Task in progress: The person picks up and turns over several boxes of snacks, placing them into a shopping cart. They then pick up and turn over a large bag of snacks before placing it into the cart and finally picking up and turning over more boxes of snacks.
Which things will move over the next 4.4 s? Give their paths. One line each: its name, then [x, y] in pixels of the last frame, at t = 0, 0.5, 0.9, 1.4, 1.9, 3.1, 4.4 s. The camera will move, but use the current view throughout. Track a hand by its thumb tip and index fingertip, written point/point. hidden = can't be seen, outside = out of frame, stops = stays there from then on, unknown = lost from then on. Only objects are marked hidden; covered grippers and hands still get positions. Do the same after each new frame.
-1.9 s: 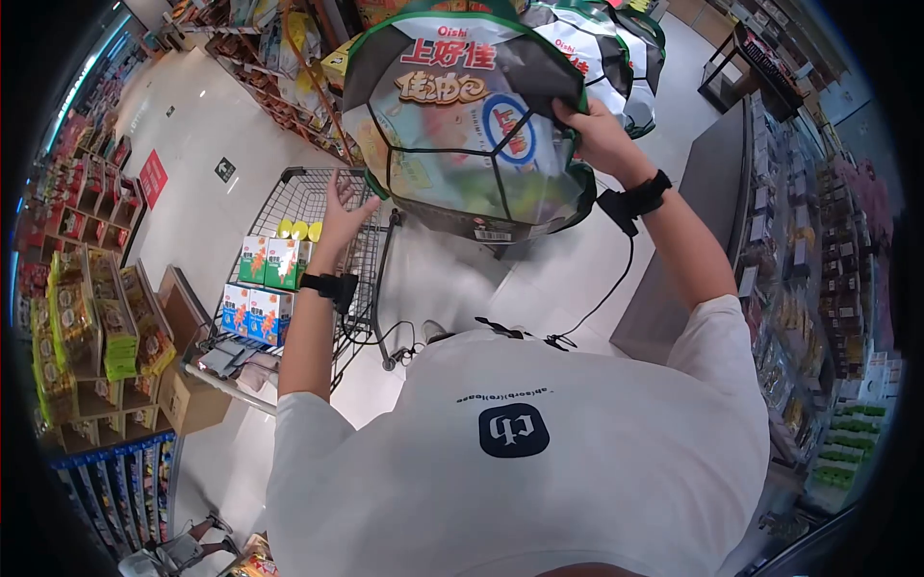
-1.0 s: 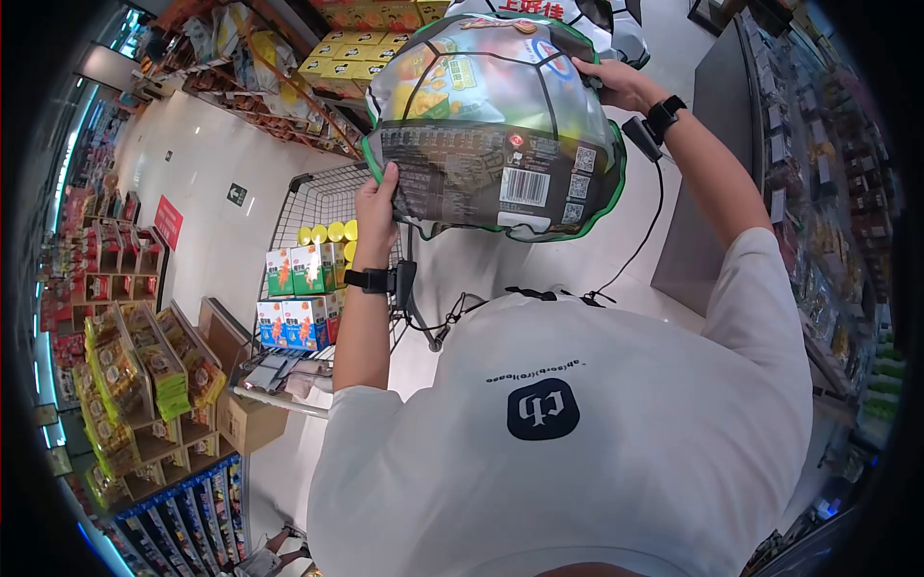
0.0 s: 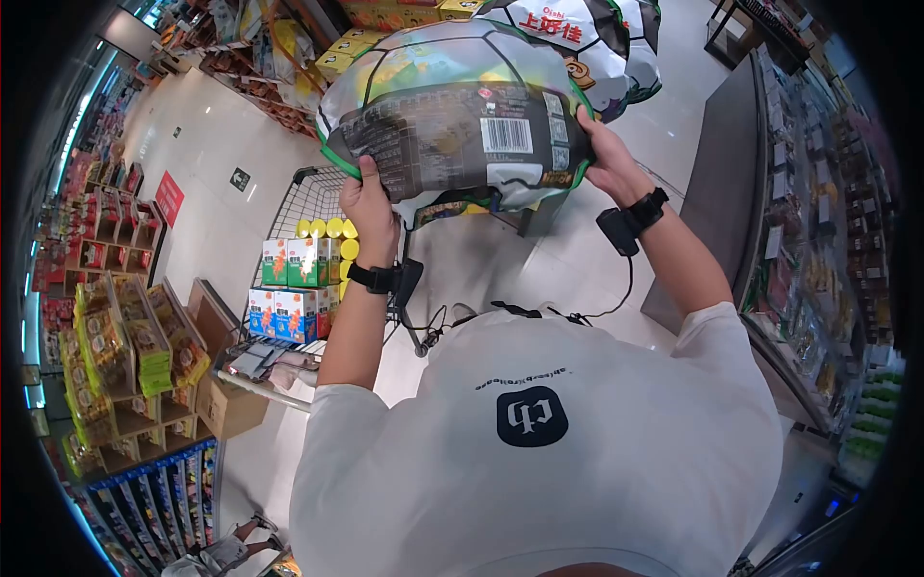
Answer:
large soccer-ball patterned Oishi snack bag: [456, 123] [459, 94] [453, 96] [450, 100] [457, 99] [466, 158] [231, 183]
left hand: [363, 158]/[380, 163] [333, 140]/[355, 130] [311, 145]/[334, 132] [306, 147]/[331, 132] [310, 148]/[335, 133] [528, 202]/[525, 196] [331, 191]/[327, 169]
right hand: [578, 107]/[561, 108] [609, 77]/[591, 72] [619, 85]/[600, 78] [624, 89]/[607, 83] [625, 94]/[607, 88] [494, 164]/[501, 151] [313, 176]/[303, 159]

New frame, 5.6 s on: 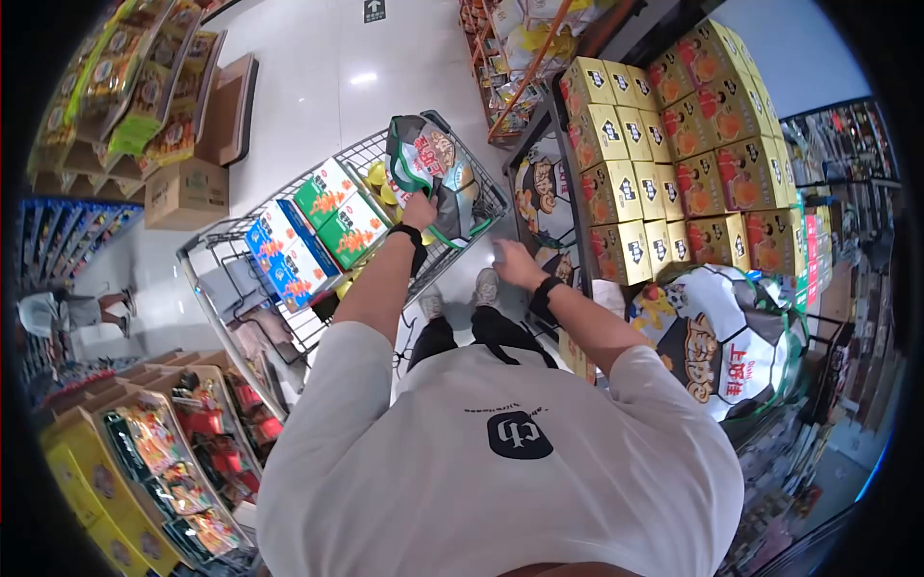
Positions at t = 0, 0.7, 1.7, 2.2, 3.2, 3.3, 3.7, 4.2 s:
large soccer-ball patterned Oishi snack bag: [437, 176] [396, 111] stops
wire shopping cart: [339, 238] [342, 241] [331, 231] [324, 200] [356, 198] [355, 201] [368, 207] [387, 206]
left hand: [438, 201]/[425, 195] [397, 326]/[389, 322] [389, 297]/[382, 296] [374, 259]/[367, 261] [399, 221]/[395, 215] [398, 221]/[396, 217] [423, 218]/[424, 219] [469, 203]/[455, 185]
right hand: [498, 264]/[497, 241] [551, 330]/[552, 328] [566, 314]/[568, 303] [539, 335]/[544, 328] [583, 360]/[579, 359] [589, 356]/[583, 355] [602, 340]/[597, 341] [643, 322]/[641, 314]

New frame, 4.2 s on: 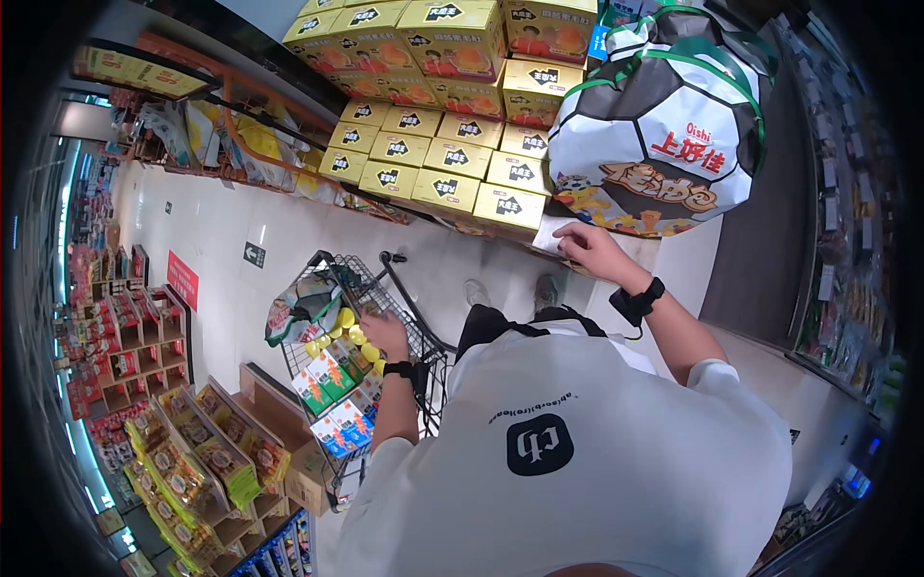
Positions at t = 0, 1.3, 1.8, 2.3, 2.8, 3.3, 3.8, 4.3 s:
wire shopping cart: [357, 368] [307, 326] stops
gold and pink snack box: [453, 40] [450, 47] [457, 109] [443, 164] [441, 165] [428, 170] [405, 173] [405, 165]
gold and pink snack box: [466, 95] [466, 95] [466, 95] [466, 95] [466, 95] [465, 81] [463, 92] [500, 155]
left hand: [386, 313]/[366, 315] [417, 60]/[417, 19] [420, 136]/[409, 87] [406, 167]/[418, 162] [397, 160]/[414, 155] [387, 167]/[402, 161] [366, 174]/[381, 165] [359, 167]/[376, 160]
right hand: [563, 244]/[557, 238] [469, 64]/[465, 10] [463, 128]/[493, 50] [455, 152]/[462, 145] [466, 147]/[464, 150] [478, 98]/[472, 55] [458, 115]/[491, 58] [508, 118]/[529, 104]

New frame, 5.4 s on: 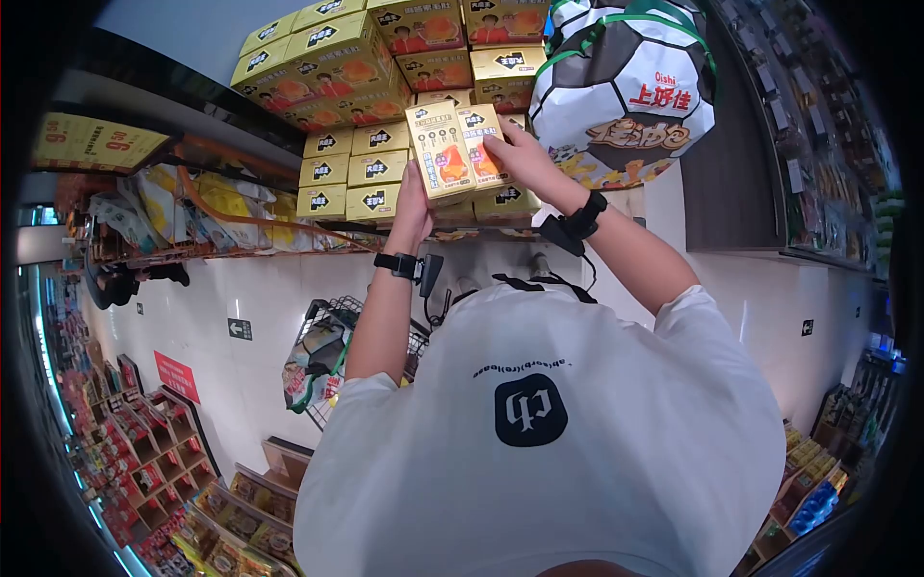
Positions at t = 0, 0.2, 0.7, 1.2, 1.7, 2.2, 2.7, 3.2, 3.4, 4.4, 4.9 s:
gold and pink snack box: [439, 150] [430, 158] [441, 168] [419, 169] [396, 171] [412, 166] [409, 167] [456, 153] [443, 163] [409, 156] [418, 170]
gold and pink snack box: [482, 146] [478, 148] [484, 153] [475, 151] [518, 129] [501, 141] [497, 139] [500, 144] [487, 153] [471, 139] [512, 140]
left hand: [411, 162]/[431, 152] [417, 169]/[429, 158] [414, 166]/[430, 173] [439, 186]/[416, 159] [358, 194]/[374, 175] [368, 184]/[387, 168] [381, 175]/[381, 162] [419, 161]/[417, 151] [417, 163]/[413, 151] [436, 177]/[406, 144] [371, 201]/[383, 165]
right hand: [482, 138]/[496, 115] [494, 138]/[485, 128] [504, 142]/[486, 150] [485, 142]/[493, 123] [524, 119]/[536, 95] [512, 126]/[512, 107] [514, 128]/[527, 97] [495, 135]/[513, 110] [494, 144]/[509, 113] [491, 131]/[490, 114] [522, 126]/[517, 114]

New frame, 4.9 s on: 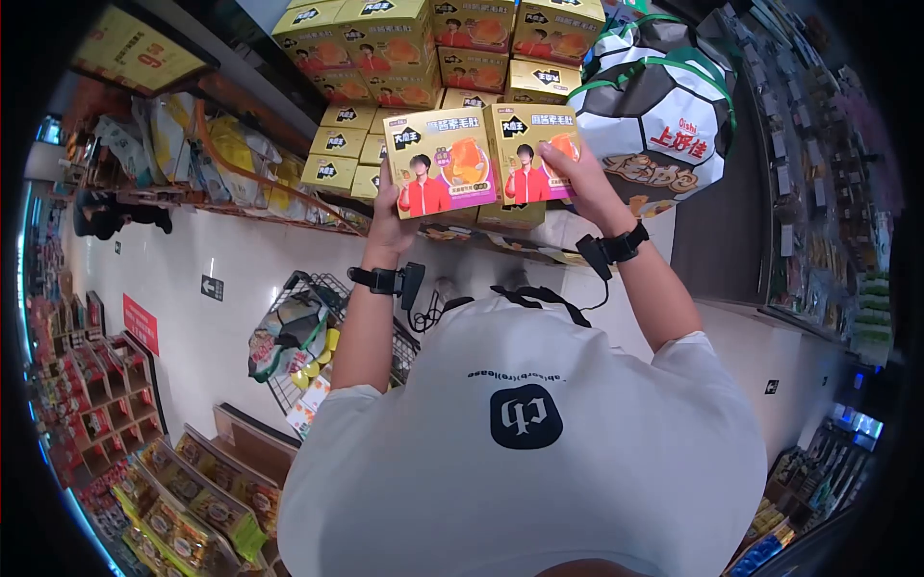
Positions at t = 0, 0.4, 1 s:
gold and pink snack box: [440, 162] [430, 216] [348, 463]
gold and pink snack box: [537, 153] [513, 173] [375, 395]
left hand: [390, 181]/[406, 150] [399, 263]/[385, 225] [352, 500]/[339, 480]
right hand: [548, 142]/[544, 130] [516, 167]/[506, 156] [380, 393]/[362, 372]

